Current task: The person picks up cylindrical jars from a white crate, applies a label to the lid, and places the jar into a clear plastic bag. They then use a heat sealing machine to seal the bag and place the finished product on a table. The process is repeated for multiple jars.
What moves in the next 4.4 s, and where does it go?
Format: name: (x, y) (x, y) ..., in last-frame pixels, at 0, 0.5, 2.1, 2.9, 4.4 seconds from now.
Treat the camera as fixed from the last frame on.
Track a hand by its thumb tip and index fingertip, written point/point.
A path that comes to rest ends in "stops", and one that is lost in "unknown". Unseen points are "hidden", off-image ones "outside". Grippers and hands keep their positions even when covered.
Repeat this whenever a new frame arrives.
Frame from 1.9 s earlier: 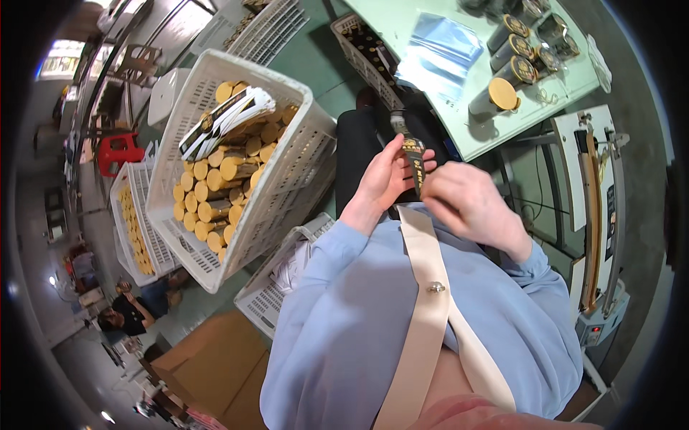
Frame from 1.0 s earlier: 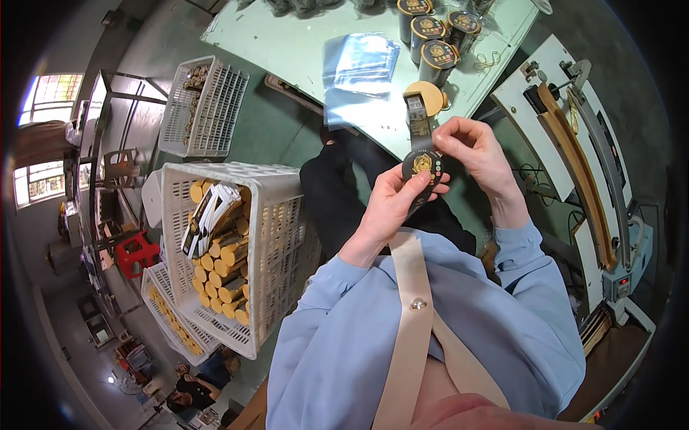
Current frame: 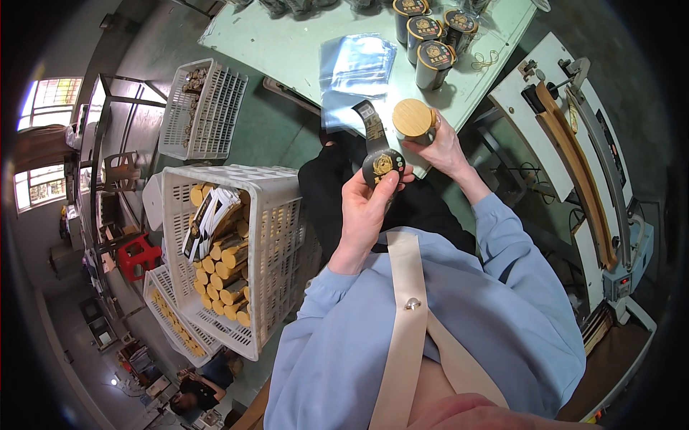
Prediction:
black and gold label strip: (382, 167) (429, 166) (412, 118) stops
left hand: (393, 173)/(401, 163) (438, 176)/(446, 162) (412, 140)/(417, 145) stops
right hand: (409, 141)/(418, 107) (441, 139)/(436, 150) (411, 99)/(419, 100) stops

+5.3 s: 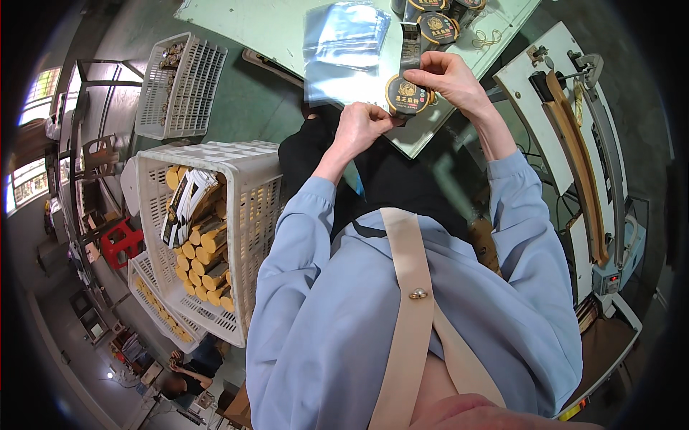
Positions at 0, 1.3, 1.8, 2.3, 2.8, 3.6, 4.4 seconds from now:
black and gold label strip: (408, 94) (411, 125) (417, 125) (420, 127) (419, 129) (419, 125) (419, 135)
jar with wooden lid: (407, 101) (404, 129) (409, 129) (413, 131) (412, 133) (413, 130) (414, 139)
left hand: (396, 122)/(386, 124) (418, 146)/(397, 107) (420, 150)/(394, 99) (423, 148)/(401, 102) (420, 149)/(399, 107) (417, 149)/(395, 101) (417, 153)/(399, 106)
right hand: (407, 75)/(414, 75) (403, 95)/(414, 98) (407, 101)/(409, 102) (412, 102)/(421, 105) (405, 102)/(412, 108) (410, 88)/(412, 88) (409, 105)/(417, 109)

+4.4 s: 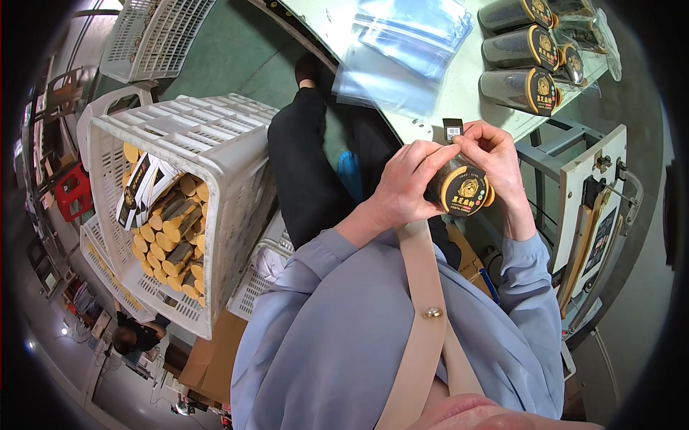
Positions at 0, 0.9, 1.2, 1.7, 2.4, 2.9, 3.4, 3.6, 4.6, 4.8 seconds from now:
black and gold label strip: (465, 190) (464, 192) (462, 191) (458, 177) (484, 69) (500, 42) (542, 47) stops
jar with wooden lid: (455, 188) (454, 190) (454, 188) (450, 173) (479, 77) (494, 50) (518, 51) stops
jar with black and gold label: (519, 90) (519, 90) (519, 90) (519, 90) (530, 90) (544, 77) (548, 68) stops
left hand: (448, 198)/(456, 150) (448, 194)/(454, 157) (447, 193)/(455, 155) (437, 169)/(446, 139) (463, 100)/(461, 46) (475, 70)/(483, 32) (484, 106)/(472, 51) (309, 148)/(267, 92) (168, 216)/(156, 213) (148, 236)/(135, 228)
right hand: (457, 140)/(462, 146) (454, 145)/(458, 149) (468, 144)/(470, 146) (475, 157)/(474, 155) (487, 102)/(520, 89) (501, 81)/(532, 76) (500, 104)/(525, 95) (493, 144)/(522, 128) (516, 168)/(531, 135) (603, 90)/(624, 61)

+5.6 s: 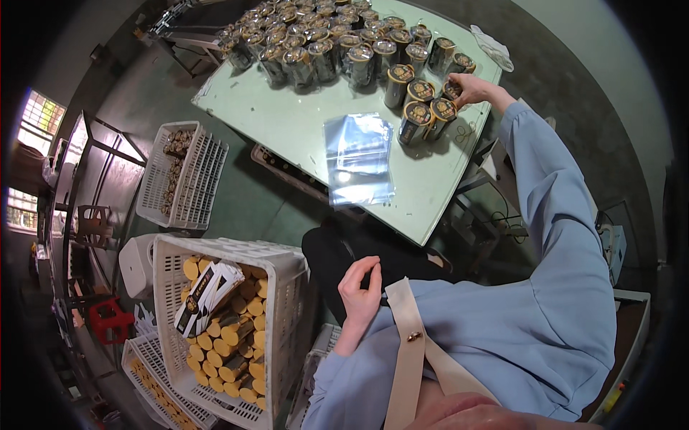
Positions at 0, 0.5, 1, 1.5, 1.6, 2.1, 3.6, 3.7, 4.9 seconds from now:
labelled jar in clear plastic bag: (452, 90) (473, 73) (488, 164) (528, 234) (529, 243) (514, 273) (485, 321) (485, 321) (480, 314)
left hand: (376, 267)/(375, 262) (387, 267)/(388, 261) (433, 191)/(431, 179) (451, 228)/(451, 230) (452, 237)/(456, 242) (520, 257)/(529, 273) (501, 325)/(501, 321) (501, 325)/(501, 321) (502, 316)/(500, 310)
right hand: (455, 107)/(450, 83) (490, 81)/(486, 59) (513, 185)/(503, 143) (544, 260)/(551, 225) (551, 266)/(559, 234) (523, 300)/(530, 284) (530, 263)/(523, 251) (530, 260)/(524, 248) (533, 278)/(522, 268)

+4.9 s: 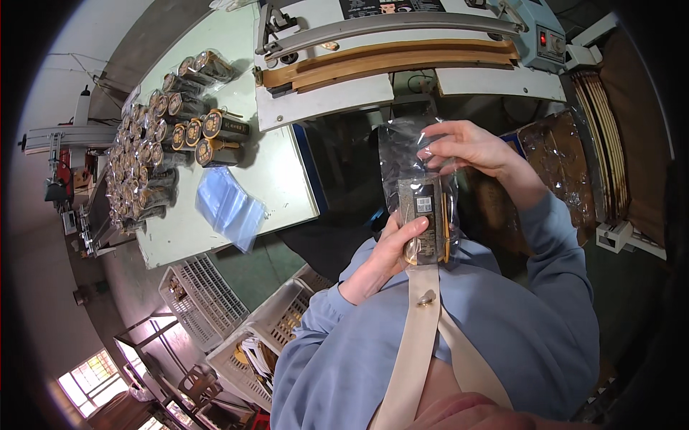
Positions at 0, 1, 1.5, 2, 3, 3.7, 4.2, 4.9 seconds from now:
labelled jar in clear plastic bag: (423, 220) (444, 245) (453, 255) (447, 251) (441, 234) (429, 234) (427, 237) (437, 231)
left hand: (425, 221)/(438, 201) (450, 249)/(461, 226) (460, 261)/(470, 236) (454, 251)/(464, 225) (440, 231)/(458, 226) (427, 219)/(445, 209) (429, 223)/(446, 216) (440, 233)/(446, 216)
right hand: (435, 141)/(426, 134) (443, 170)/(422, 137) (445, 182)/(461, 181) (423, 172)/(451, 158) (409, 159)/(434, 149) (436, 268)/(405, 215) (434, 266)/(410, 218) (447, 129)/(439, 117)

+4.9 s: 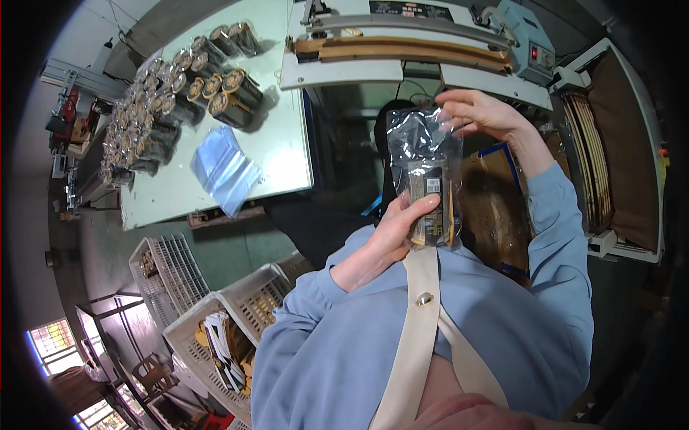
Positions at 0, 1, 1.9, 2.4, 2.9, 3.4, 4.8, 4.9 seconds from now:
labelled jar in clear plastic bag: (430, 202) (422, 107) (422, 84) (424, 83) (419, 83) (417, 81) (415, 87) (415, 87)
left hand: (434, 197)/(439, 189) (424, 92)/(432, 102) (426, 63)/(435, 78) (427, 63)/(435, 76) (426, 61)/(435, 75) (424, 59)/(434, 75) (415, 55)/(431, 73) (416, 55)/(431, 74)
right hand: (446, 108)/(439, 105) (479, 26)/(477, 29) (420, 31)/(425, 32) (397, 28)/(405, 34) (393, 33)/(398, 37) (395, 37)/(400, 38) (388, 34)/(398, 41) (390, 32)/(401, 40)

